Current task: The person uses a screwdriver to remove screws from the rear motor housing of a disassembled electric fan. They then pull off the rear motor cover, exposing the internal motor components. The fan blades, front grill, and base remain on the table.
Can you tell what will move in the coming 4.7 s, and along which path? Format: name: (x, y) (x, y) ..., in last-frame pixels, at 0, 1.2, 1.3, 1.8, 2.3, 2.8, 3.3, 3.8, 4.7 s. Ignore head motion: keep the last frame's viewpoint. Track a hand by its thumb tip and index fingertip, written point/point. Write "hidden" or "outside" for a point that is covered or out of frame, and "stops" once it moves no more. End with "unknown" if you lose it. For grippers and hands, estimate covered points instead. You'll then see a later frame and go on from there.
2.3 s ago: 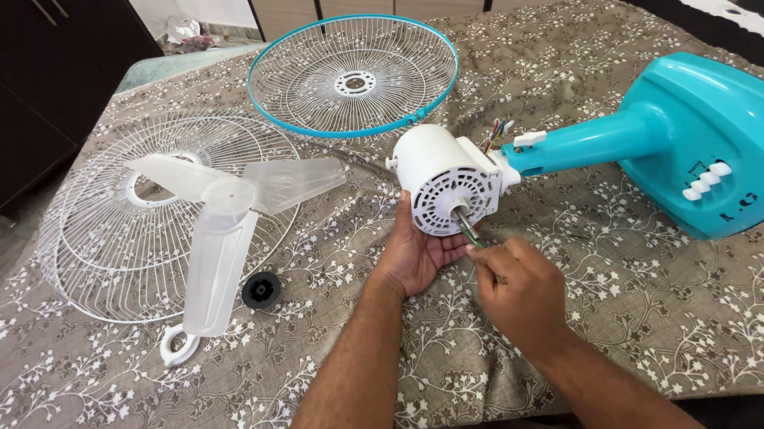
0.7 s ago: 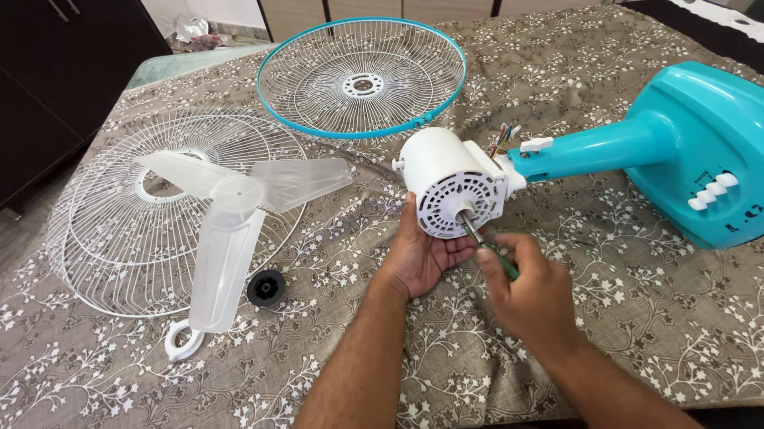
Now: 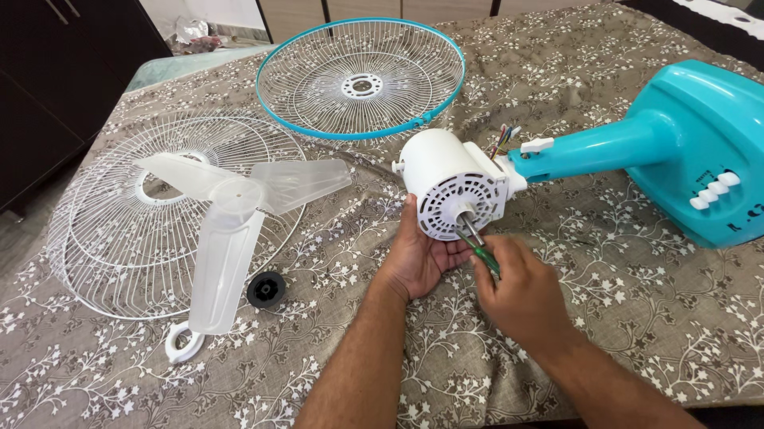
green-handled screwdriver: (483, 254) (501, 255) (502, 255) (489, 250) (480, 250) (498, 244) (491, 256) stops
right hand: (475, 259)/(483, 244) (488, 256)/(491, 250) (490, 254)/(497, 245) (485, 256)/(495, 240) (479, 263)/(481, 263) (491, 247)/(509, 236) (476, 257)/(501, 244) (475, 254)/(493, 247) (487, 260)/(506, 247)

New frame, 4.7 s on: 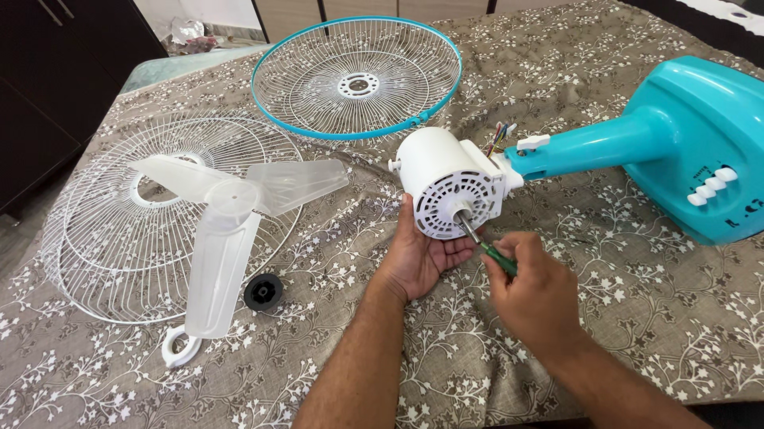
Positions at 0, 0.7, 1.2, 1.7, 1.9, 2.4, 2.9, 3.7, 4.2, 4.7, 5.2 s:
green-handled screwdriver: (494, 255) (479, 256) (477, 248) (480, 239) (481, 237) (475, 253) (477, 275) (489, 253) (489, 254) (488, 253) (501, 256)
white round slotted motor cover: (457, 205) (459, 205) (466, 196) (465, 188) (465, 187) (463, 191) (464, 196) (465, 198) stops
right hand: (486, 259)/(506, 246) (481, 266)/(479, 264) (476, 262)/(476, 254) (482, 250)/(482, 240) (485, 245)/(484, 239) (478, 264)/(470, 262) (478, 284)/(468, 260) (488, 265)/(481, 249) (497, 266)/(490, 255) (498, 262)/(489, 254) (496, 262)/(501, 253)

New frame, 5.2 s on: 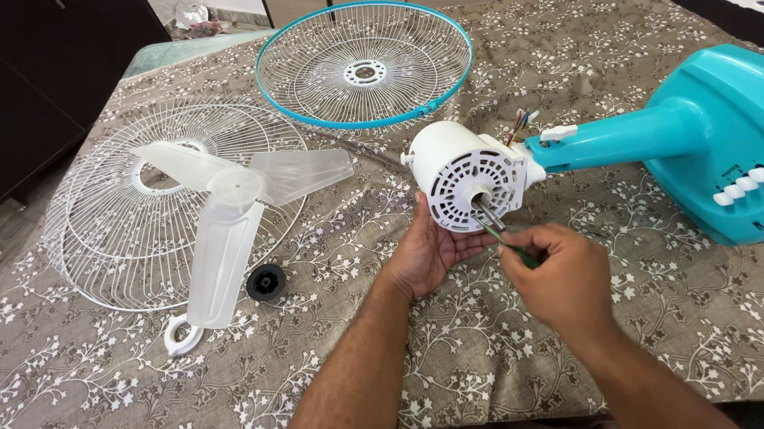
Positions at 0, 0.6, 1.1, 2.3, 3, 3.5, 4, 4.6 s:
green-handled screwdriver: (511, 247) (509, 241) (510, 242) (499, 234) (500, 233) (502, 242) (520, 242) (532, 244)
white round slotted motor cover: (476, 191) (475, 191) (473, 191) (472, 192) (474, 191) (474, 195) (473, 202) (471, 206)
left hand: (416, 191)/(480, 203) (416, 191)/(478, 203) (415, 190)/(477, 202) (417, 190)/(475, 198) (418, 189)/(475, 197) (419, 188)/(476, 198) (424, 204)/(419, 188) (404, 198)/(397, 190)
right hand: (505, 253)/(511, 244) (506, 242)/(515, 243) (499, 242)/(512, 230) (468, 220)/(481, 218) (474, 222)/(487, 211) (485, 240)/(489, 218) (504, 244)/(520, 199) (517, 244)/(525, 213)

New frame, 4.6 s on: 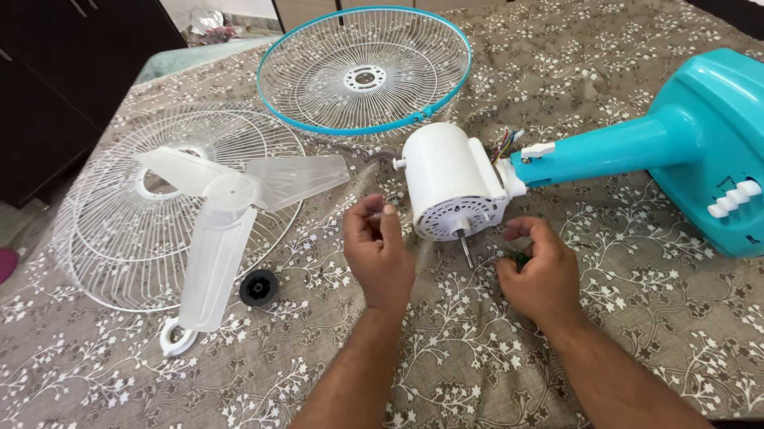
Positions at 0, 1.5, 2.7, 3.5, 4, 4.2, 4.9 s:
green-handled screwdriver: (518, 257) (481, 245) (283, 267) stops
left hand: (390, 209)/(384, 200) (330, 265)/(322, 261) (288, 296)/(270, 280) (452, 233)/(427, 184) (459, 249)/(432, 190) (460, 251)/(420, 183) (457, 245)/(420, 191)
right hand: (506, 255)/(514, 224) (478, 253)/(479, 233) (485, 250)/(501, 220) (484, 221)/(499, 183) (462, 232)/(460, 189) (464, 230)/(462, 191) (494, 217)/(515, 176)

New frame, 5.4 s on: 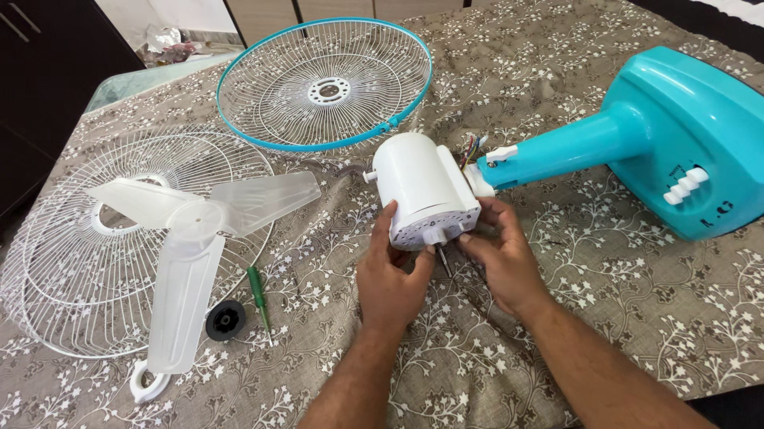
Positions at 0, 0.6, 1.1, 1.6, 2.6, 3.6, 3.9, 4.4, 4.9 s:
white round slotted motor cover: (434, 228) (433, 225) (430, 228) (436, 212) (430, 220) (434, 237) (433, 233) stops
left hand: (429, 249)/(392, 204) (434, 254)/(390, 198) (417, 249)/(374, 202) (420, 242)/(384, 212) (416, 243)/(384, 229) (412, 251)/(392, 235) (402, 248)/(395, 239) (396, 232)/(388, 225) (403, 235)/(394, 237)
right hand: (468, 238)/(477, 204) (475, 214)/(476, 207) (472, 220)/(475, 204) (443, 232)/(442, 223) (438, 238)/(467, 221) (450, 246)/(461, 230) (446, 242)/(453, 231) stops

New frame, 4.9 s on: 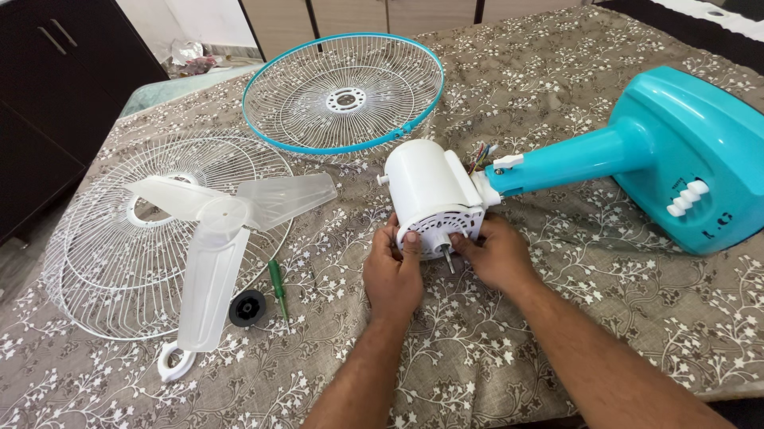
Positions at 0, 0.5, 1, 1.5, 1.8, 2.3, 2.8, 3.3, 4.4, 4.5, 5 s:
white round slotted motor cover: (439, 231) (450, 256) (459, 267) (458, 284) (513, 249) (607, 220) stops
left hand: (415, 232)/(406, 235) (399, 232)/(393, 214) (392, 230)/(406, 237) (396, 229)/(391, 207) (409, 232)/(412, 248) (423, 233)/(413, 243) (415, 228)/(393, 221) (418, 229)/(390, 211) (418, 228)/(400, 217) (414, 227)/(399, 217) (415, 228)/(393, 211)
right hand: (452, 239)/(458, 234) (465, 273)/(458, 241) (488, 275)/(491, 272) (480, 296)/(467, 279) (540, 255)/(532, 240) (612, 264)/(595, 222) (549, 247)/(556, 224) (549, 164)/(517, 168) (575, 162)/(512, 166) (575, 168)/(527, 163) (583, 163)/(529, 161)

